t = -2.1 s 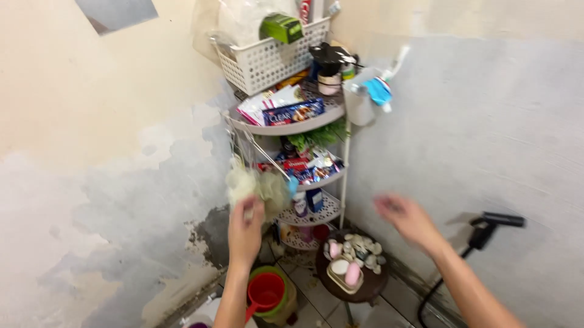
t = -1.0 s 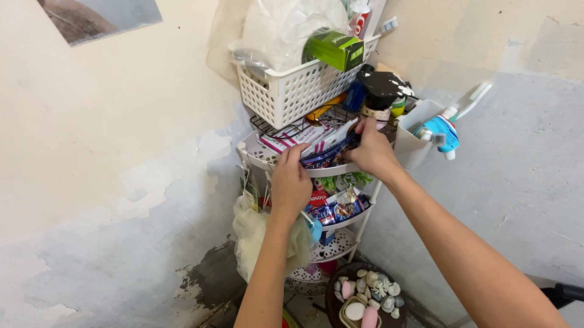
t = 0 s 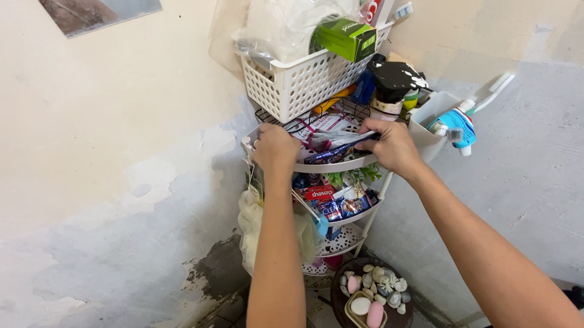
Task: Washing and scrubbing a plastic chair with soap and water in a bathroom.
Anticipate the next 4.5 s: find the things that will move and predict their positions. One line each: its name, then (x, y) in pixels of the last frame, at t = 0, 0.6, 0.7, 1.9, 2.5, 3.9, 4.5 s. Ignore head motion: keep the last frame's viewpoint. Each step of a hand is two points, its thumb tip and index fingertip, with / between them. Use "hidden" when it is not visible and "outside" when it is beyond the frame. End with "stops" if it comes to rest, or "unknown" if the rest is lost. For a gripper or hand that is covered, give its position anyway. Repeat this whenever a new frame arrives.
stack of blue and white shampoo sachets: (341, 148) (359, 158) (366, 175) (377, 207) (380, 190) (353, 138) (338, 139)
white and pink Dove sachets: (315, 128) (326, 133) (328, 137) (332, 150) (345, 145) (326, 135) hidden
left hand: (291, 137)/(268, 133) (325, 133)/(257, 121) (324, 133)/(255, 121) (321, 148)/(299, 154) (328, 139)/(329, 118) (310, 128)/(313, 114) (328, 146)/(319, 114)
right hand: (357, 147)/(359, 137) (387, 160)/(382, 150) (393, 181)/(390, 172) (398, 206)/(399, 200) (401, 185)/(401, 179) (364, 135)/(369, 124) (359, 136)/(368, 117)

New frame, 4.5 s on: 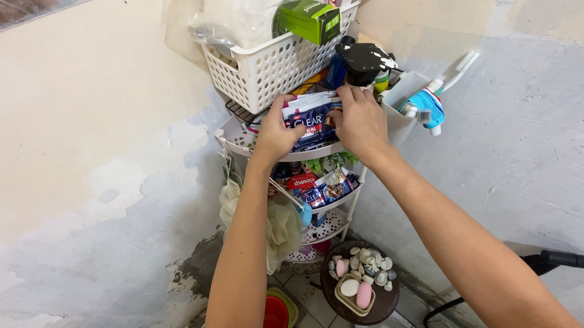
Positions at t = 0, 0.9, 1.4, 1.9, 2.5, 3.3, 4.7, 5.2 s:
stack of blue and white shampoo sachets: (310, 121) (304, 129) (299, 133) (297, 132) (300, 134) (301, 136) (299, 132) (297, 128)
single white and pink sachet: hidden hidden (269, 134) (273, 125) (265, 134) (271, 121) hidden hidden
left hand: (302, 129)/(290, 96) (312, 150)/(281, 88) (265, 129)/(265, 125) (267, 137)/(267, 127) (261, 145)/(249, 138) (267, 141)/(270, 106) (292, 130)/(280, 113) (301, 130)/(293, 106)
right hand: (332, 116)/(340, 95) (322, 145)/(307, 90) (322, 144)/(299, 105) (320, 141)/(299, 105) (319, 144)/(304, 111) (320, 145)/(304, 115) (317, 138)/(307, 95) (310, 138)/(302, 90)

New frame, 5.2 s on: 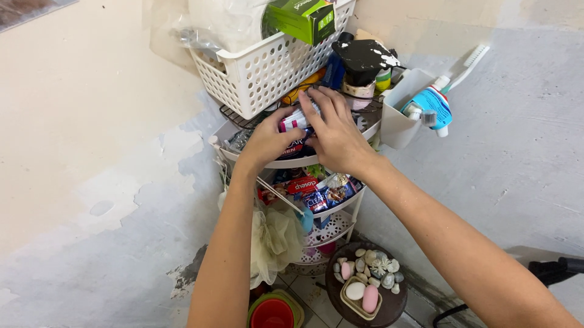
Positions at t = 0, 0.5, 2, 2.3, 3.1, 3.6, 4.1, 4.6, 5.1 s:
stack of blue and white shampoo sachets: (297, 133) (294, 132) (309, 126) (312, 122) (290, 137) stops
black plastic holder: (365, 59) (365, 59) (373, 50) (367, 49) (316, 117) (338, 171) (337, 174) stops
small yellow-green bottle with white cap: (383, 78) (383, 78) (383, 78) (383, 78) (383, 78) (388, 72) (396, 61) (386, 78) (384, 75)
left hand: (301, 135)/(293, 109) (287, 133)/(266, 130) (354, 151)/(339, 120) (354, 153)/(341, 119) (350, 156)/(280, 108) (344, 194)/(321, 157) (344, 194)/(322, 154) (343, 191)/(323, 155) (341, 190)/(321, 152)
right hand: (310, 143)/(301, 94) (307, 153)/(295, 98) (402, 77)/(384, 21) (383, 81)/(358, 30) (343, 153)/(299, 91) (376, 62)/(389, 51) (399, 45)/(405, 34) (390, 62)/(399, 59) (386, 65)/(399, 61)

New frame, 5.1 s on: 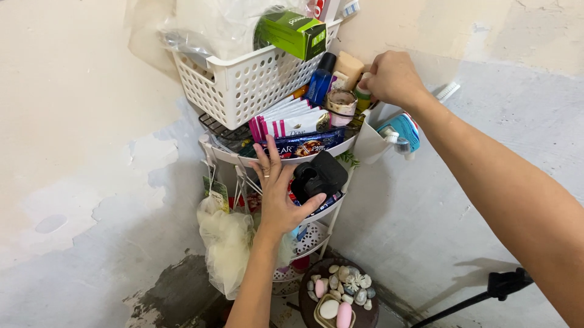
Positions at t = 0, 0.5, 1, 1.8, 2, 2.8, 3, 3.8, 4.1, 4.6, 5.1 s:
stack of blue and white shampoo sachets: (297, 134) (297, 134) (297, 134) (297, 134) (297, 134) (297, 134) (297, 134) (269, 140) (266, 137) (270, 135) (262, 138)
black plastic holder: (319, 179) (321, 175) (314, 176) (298, 183) (305, 183) (199, 173) (201, 161) (199, 142) (188, 130) (205, 137) (215, 134)
left hand: (324, 197)/(306, 160) (325, 192)/(306, 159) (321, 192)/(301, 161) (310, 201)/(284, 178) (317, 202)/(287, 170) (214, 180)/(176, 162) (210, 168)/(176, 149) (207, 152)/(179, 134) (194, 142)/(162, 123) (214, 148)/(191, 130) (229, 146)/(198, 124)
right hand: (363, 85)/(374, 83) (360, 82)/(374, 78) (356, 91)/(373, 80) (363, 81)/(369, 64) (353, 152)/(320, 127) (348, 253)/(334, 209) (344, 259)/(332, 225) (265, 177)/(254, 157) (268, 179)/(253, 155) (271, 162)/(261, 145) (263, 150)/(253, 110)

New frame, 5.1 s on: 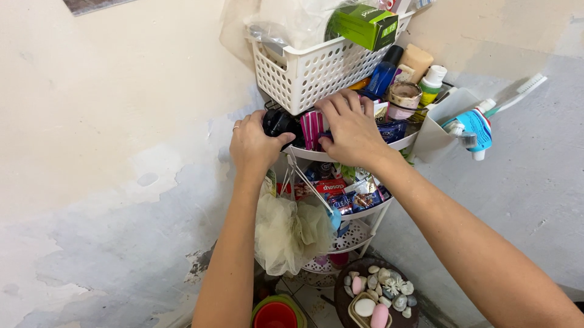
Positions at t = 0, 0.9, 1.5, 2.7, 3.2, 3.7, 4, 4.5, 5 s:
stack of blue and white shampoo sachets: (333, 129) (343, 148) (350, 150) (350, 152) (346, 149) (348, 145) (343, 150) (340, 155) (358, 151)
black plastic holder: (280, 125) (300, 135) (323, 132) (330, 131) (330, 126) (330, 123) (327, 127) (332, 127) (333, 127)
left hand: (292, 138)/(265, 115) (305, 146)/(276, 125) (334, 139)/(304, 133) (331, 137)/(314, 138) (330, 135)/(314, 132) (331, 132)/(315, 131) (328, 127)/(313, 130) (322, 122)/(310, 129) (321, 125)/(310, 131)
right hand: (324, 143)/(319, 104) (367, 148)/(337, 135) (375, 156)/(352, 146) (368, 156)/(351, 151) (366, 147)/(350, 146) (367, 143)/(350, 142) (371, 154)/(351, 151) (370, 159)/(353, 157) (377, 144)/(362, 142)

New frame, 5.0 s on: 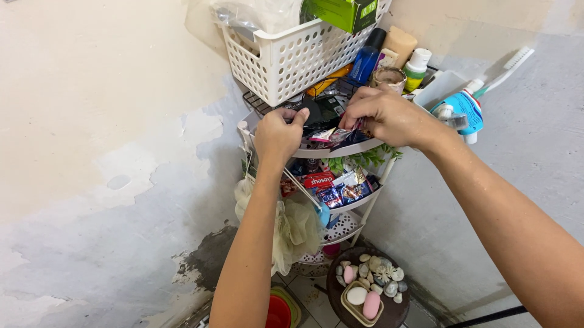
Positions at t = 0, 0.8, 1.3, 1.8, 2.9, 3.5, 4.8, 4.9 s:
black plastic holder: (318, 113) (311, 116) (304, 122) (303, 121) (314, 123) (317, 120) (307, 119) (301, 129)
left hand: (305, 111)/(295, 119) (298, 110)/(290, 124) (299, 121)/(285, 123) (299, 125)/(285, 125) (310, 128)/(300, 121) (311, 125)/(309, 119) (307, 127)/(301, 130) (299, 139)/(292, 131)
right hand: (363, 128)/(347, 128) (361, 127)/(342, 127) (357, 130)/(334, 129) (356, 130)/(339, 131) (359, 132)/(335, 131) (356, 132)/(333, 131) (355, 127)/(326, 125) (344, 124)/(319, 121)

